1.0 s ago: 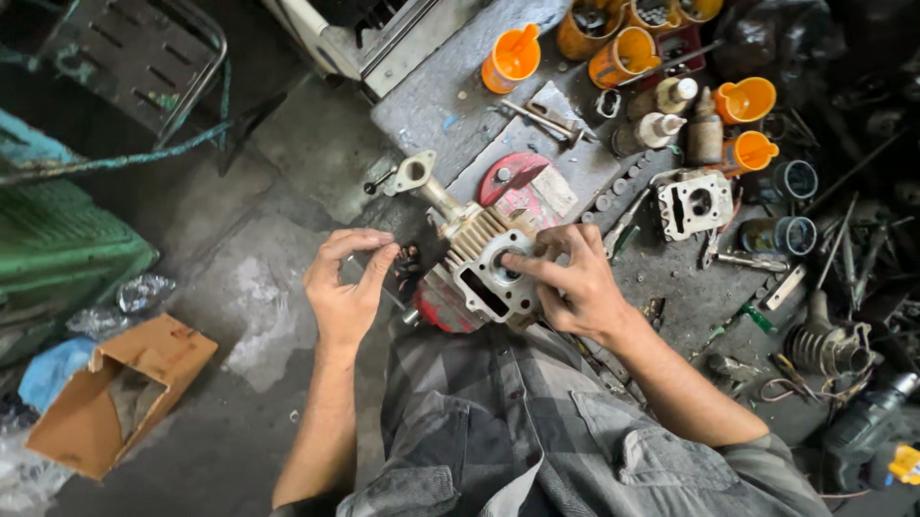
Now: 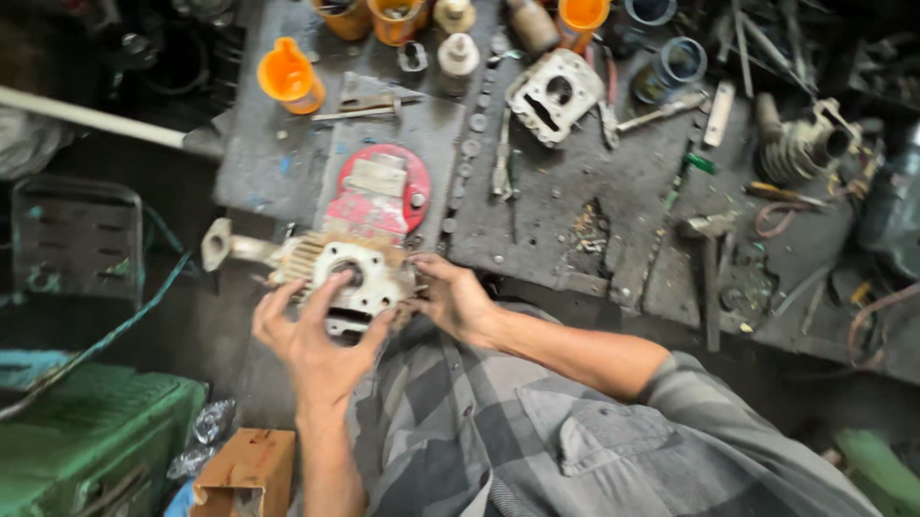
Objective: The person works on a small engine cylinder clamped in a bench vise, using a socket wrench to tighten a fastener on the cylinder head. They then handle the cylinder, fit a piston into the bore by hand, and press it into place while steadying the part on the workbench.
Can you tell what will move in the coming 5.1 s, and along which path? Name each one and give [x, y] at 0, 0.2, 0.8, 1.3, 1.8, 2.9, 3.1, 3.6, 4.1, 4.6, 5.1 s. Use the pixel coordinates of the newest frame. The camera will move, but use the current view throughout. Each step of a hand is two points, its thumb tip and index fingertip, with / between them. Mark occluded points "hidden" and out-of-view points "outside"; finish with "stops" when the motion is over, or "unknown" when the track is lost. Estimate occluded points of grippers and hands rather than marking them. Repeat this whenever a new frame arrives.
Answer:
thin metal rod tool: hidden hidden hidden hidden hidden hidden [470, 290] [436, 254] hidden hidden hidden
left hand: [390, 312]/[338, 280] [384, 308]/[330, 276] [381, 312]/[335, 278] [345, 271]/[301, 258] [317, 236]/[279, 228] [393, 338]/[374, 335] [398, 330]/[360, 315] [384, 325]/[361, 270] [372, 332]/[368, 279] [371, 334]/[364, 281] [363, 336]/[363, 278]
right hand: [424, 264]/[410, 261] [425, 259]/[407, 259] [416, 259]/[397, 256] [489, 228]/[482, 216] [677, 94]/[679, 86] [613, 145]/[596, 122] [473, 294]/[450, 285] [434, 266]/[427, 268] [437, 282]/[431, 273] [427, 281]/[417, 266] [430, 292]/[400, 277]

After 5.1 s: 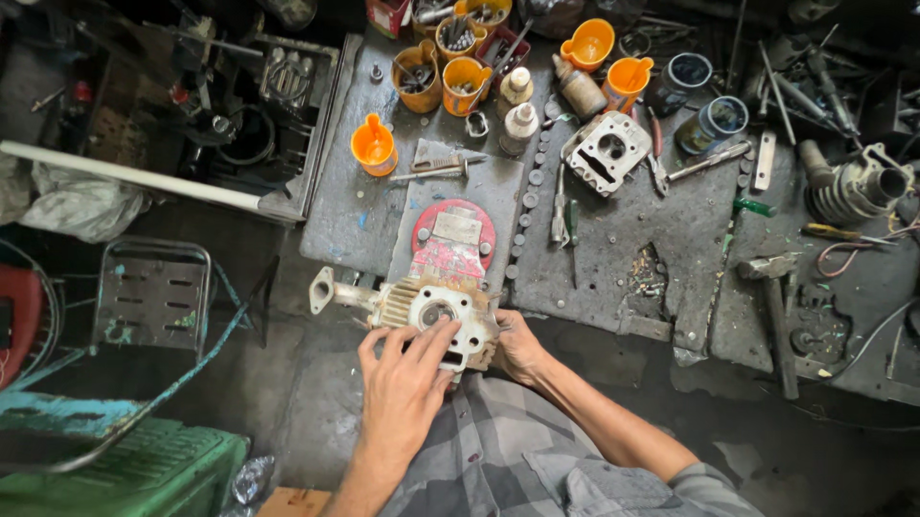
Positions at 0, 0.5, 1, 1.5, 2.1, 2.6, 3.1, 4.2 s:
left hand: [449, 376]/[452, 320] [455, 378]/[441, 338] [452, 377]/[443, 321] [380, 362]/[352, 352] [287, 270]/[315, 259] [302, 227]/[351, 222] [302, 242]/[353, 226] [500, 317]/[416, 306]
right hand: [501, 335]/[466, 322] [485, 337]/[475, 322] [488, 338]/[476, 329] [514, 321]/[497, 303] [542, 294]/[549, 262] unknown

